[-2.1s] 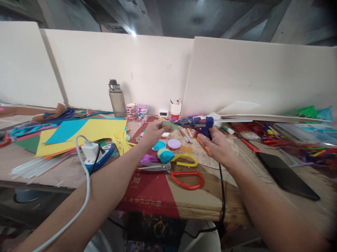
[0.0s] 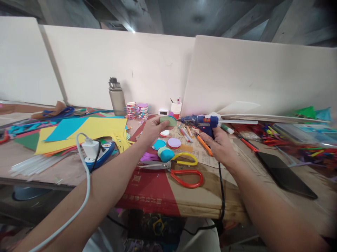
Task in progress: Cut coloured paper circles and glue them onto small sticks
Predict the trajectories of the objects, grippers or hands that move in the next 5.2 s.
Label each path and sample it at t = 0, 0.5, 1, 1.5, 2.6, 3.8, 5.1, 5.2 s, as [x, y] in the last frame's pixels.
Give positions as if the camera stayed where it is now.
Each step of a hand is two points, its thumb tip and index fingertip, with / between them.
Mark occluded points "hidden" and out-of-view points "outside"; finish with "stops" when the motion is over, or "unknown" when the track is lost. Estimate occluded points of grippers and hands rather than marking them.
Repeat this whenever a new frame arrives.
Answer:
blue hot glue gun: [206, 123] [230, 124] [229, 132] [227, 145] stops
light green paper circle: [168, 121] [167, 121] [170, 123] [180, 131] [181, 132] [181, 135] stops
small purple stick: [171, 113] [176, 119] [181, 125] [186, 131] [188, 132] [188, 132] [199, 132] [195, 133]
left hand: [172, 122]/[170, 122] [171, 121]/[169, 120] [174, 123]/[173, 123] [186, 134]/[183, 136] [187, 135]/[184, 137] [187, 138]/[186, 139] [187, 136]/[185, 136] [187, 135]/[184, 135]
right hand: [200, 133]/[198, 124] [221, 125]/[223, 128] unknown

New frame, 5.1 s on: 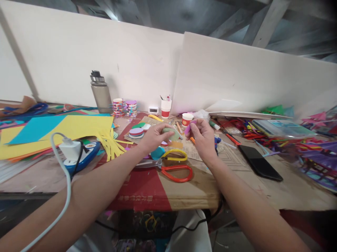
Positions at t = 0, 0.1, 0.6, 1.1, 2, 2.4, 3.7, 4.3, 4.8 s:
blue hot glue gun: [216, 141] [216, 141] [216, 141] [216, 141] [211, 137] [218, 122] hidden [189, 129] [189, 129]
small purple stick: [188, 130] [184, 131] [182, 129] [179, 131] [167, 125] stops
left hand: [177, 134]/[175, 133] [177, 132]/[174, 132] [179, 134]/[177, 135] [182, 138]/[179, 137] [173, 132]/[171, 129] [172, 130]/[171, 127] stops
right hand: [191, 123]/[192, 126] [186, 126]/[189, 126] [180, 130]/[182, 131] [175, 133]/[178, 134] [210, 141]/[210, 137] [213, 132]/[217, 128] unknown

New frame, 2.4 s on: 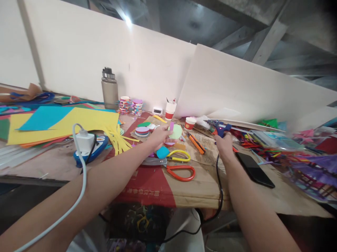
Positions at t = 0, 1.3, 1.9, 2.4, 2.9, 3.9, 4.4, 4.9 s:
blue hot glue gun: [221, 128] hidden [199, 131] [200, 131] [200, 131] [218, 138] [218, 140] [217, 146]

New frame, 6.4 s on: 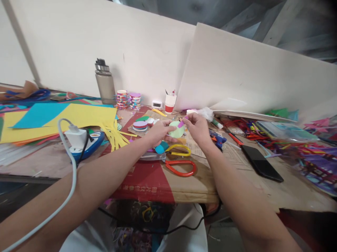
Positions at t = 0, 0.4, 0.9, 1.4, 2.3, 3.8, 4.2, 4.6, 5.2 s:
small purple stick: [181, 124] [181, 123] [181, 119] [182, 120] [181, 120] [185, 119] stops
teal and green paper circle: hidden hidden hidden hidden hidden [154, 135] [159, 125] [168, 129] [169, 129]
left hand: [180, 128]/[180, 127] [183, 127]/[179, 127] [182, 125]/[177, 127] [183, 126]/[178, 128] [183, 126]/[178, 128] [148, 129]/[149, 128] [151, 121]/[153, 120] [166, 124]/[167, 122] [170, 124]/[172, 125]
right hand: [183, 119]/[184, 121] [182, 119]/[183, 122] [179, 122]/[180, 124] [179, 124]/[181, 127] [179, 124]/[181, 128] [180, 121]/[181, 125] stops

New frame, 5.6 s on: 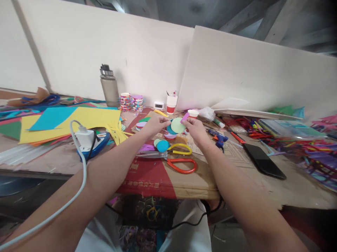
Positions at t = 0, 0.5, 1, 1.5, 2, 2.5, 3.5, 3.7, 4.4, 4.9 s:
small purple stick: [185, 117] [185, 119] [183, 120] [182, 121] [182, 120] [182, 120] [179, 115] [179, 115] [181, 119] [172, 115]
teal and green paper circle: [171, 129] [170, 128] [174, 132] [176, 131] [176, 131] [177, 130] [177, 127] [176, 127] [179, 130] [173, 125]
left hand: [172, 123]/[172, 125] [169, 127]/[167, 125] [174, 130]/[172, 128] [176, 130]/[176, 129] [175, 124]/[176, 128] [179, 126]/[177, 128] [177, 126]/[176, 125] [178, 126]/[175, 126] [180, 132]/[178, 130] [174, 123]/[171, 124]
right hand: [181, 120]/[184, 125] [180, 124]/[182, 125] [172, 128]/[176, 126] [180, 127]/[184, 128] [182, 128]/[184, 119] [182, 128]/[185, 117] [176, 125]/[182, 127] [177, 122]/[181, 126] [180, 124]/[185, 118] [182, 121]/[184, 122]

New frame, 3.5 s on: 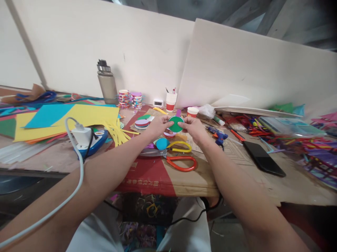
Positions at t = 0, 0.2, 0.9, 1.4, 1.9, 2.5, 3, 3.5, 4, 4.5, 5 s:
small purple stick: [179, 113] [178, 113] [180, 116] [171, 112] [156, 107] [152, 103] [161, 105] [152, 101] [133, 89] [136, 83] [135, 85]
teal and green paper circle: [176, 125] [176, 125] [178, 128] [173, 123] [161, 115] [157, 111] [164, 116] [157, 111] [139, 99] [143, 93] [143, 94]
left hand: [177, 123]/[175, 123] [177, 124]/[175, 123] [179, 129]/[177, 127] [173, 121]/[171, 121] [160, 112]/[157, 113] [157, 110]/[154, 109] [165, 116]/[161, 113] [156, 110]/[153, 109] [139, 98]/[137, 98] [140, 89]/[142, 90] [141, 92]/[141, 93]
right hand: [175, 123]/[181, 125] [176, 120]/[181, 124] [179, 121]/[184, 115] [181, 119]/[183, 119] [189, 111]/[191, 120] [175, 124]/[178, 126] [176, 126]/[176, 123] [173, 129]/[171, 128] [177, 125]/[176, 127] [164, 134]/[162, 135] [151, 146]/[147, 143]

